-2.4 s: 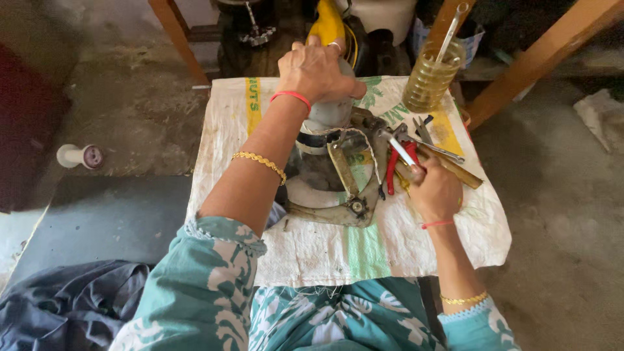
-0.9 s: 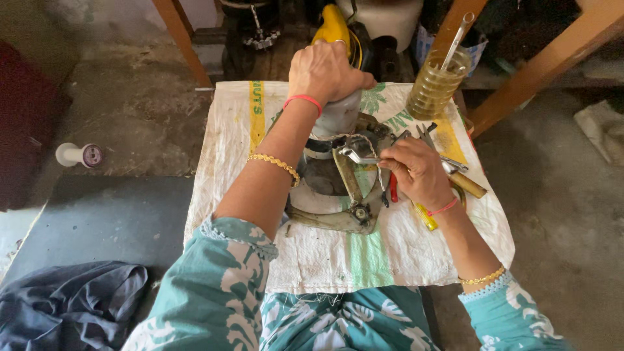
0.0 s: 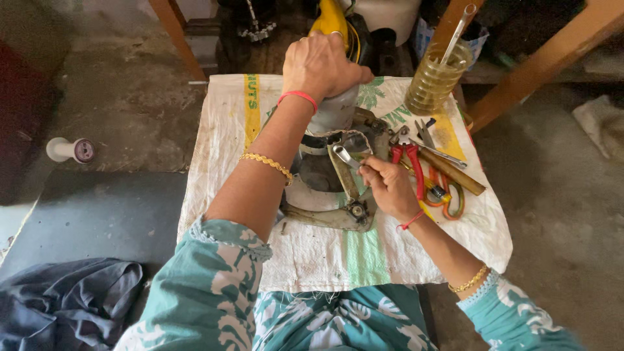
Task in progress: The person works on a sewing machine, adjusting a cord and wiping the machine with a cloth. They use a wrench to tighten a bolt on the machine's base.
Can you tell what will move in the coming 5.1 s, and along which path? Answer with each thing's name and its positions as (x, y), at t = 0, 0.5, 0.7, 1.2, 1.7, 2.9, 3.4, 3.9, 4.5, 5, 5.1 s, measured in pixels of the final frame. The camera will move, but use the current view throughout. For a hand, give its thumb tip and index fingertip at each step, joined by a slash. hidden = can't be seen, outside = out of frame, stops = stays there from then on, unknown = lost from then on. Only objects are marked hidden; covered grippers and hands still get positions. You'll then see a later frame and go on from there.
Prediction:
silver offset ring wrench: (378, 182) (374, 187) (369, 196) (400, 146) (381, 174) (393, 159) (406, 130) (408, 114) (384, 173) (390, 162) (397, 153)
right hand: (363, 168)/(363, 170) (361, 172)/(358, 181) (356, 183)/(356, 185) (371, 156)/(375, 150) (364, 161)/(364, 167) (377, 161)/(371, 153) (385, 150)/(377, 150) (387, 144)/(376, 144) (368, 163)/(368, 170) (373, 161)/(376, 154) (375, 160)/(373, 154)

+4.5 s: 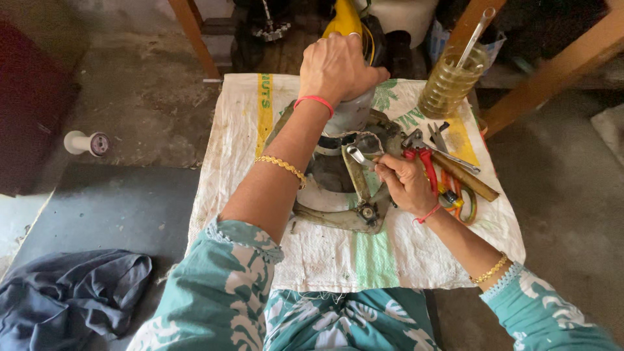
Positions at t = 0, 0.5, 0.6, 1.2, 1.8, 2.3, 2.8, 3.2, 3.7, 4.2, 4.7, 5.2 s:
silver offset ring wrench: (398, 177) (406, 167) (413, 158) (427, 130) (395, 179) (400, 178) (405, 163) (423, 138) (398, 177) stops
right hand: (381, 167)/(381, 174) (388, 166)/(391, 159) (390, 164)/(388, 158) (399, 153)/(390, 151) (373, 169)/(371, 177) (378, 167)/(374, 169) (390, 166)/(389, 161) (402, 157)/(392, 155) (376, 166)/(377, 173) (374, 168)/(370, 175) (368, 165)/(370, 171) (370, 165)/(373, 165)

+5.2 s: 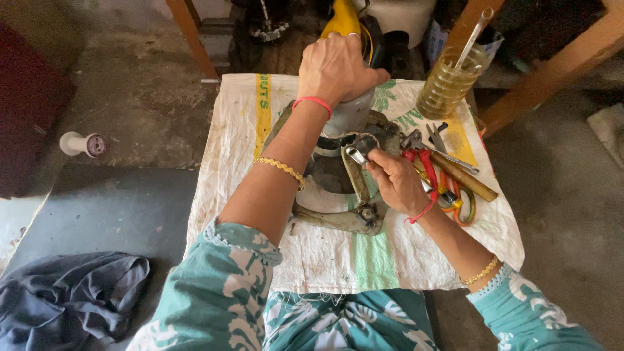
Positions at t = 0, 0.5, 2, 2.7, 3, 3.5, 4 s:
silver offset ring wrench: (395, 177) (419, 153) (412, 148) (394, 179) (411, 162) (423, 128) (391, 179)
right hand: (369, 166)/(372, 166) (382, 165)/(377, 159) (369, 159)/(373, 157) (371, 165)/(370, 170) (377, 165)/(377, 161) (379, 162)/(379, 161) (366, 166)/(366, 172)

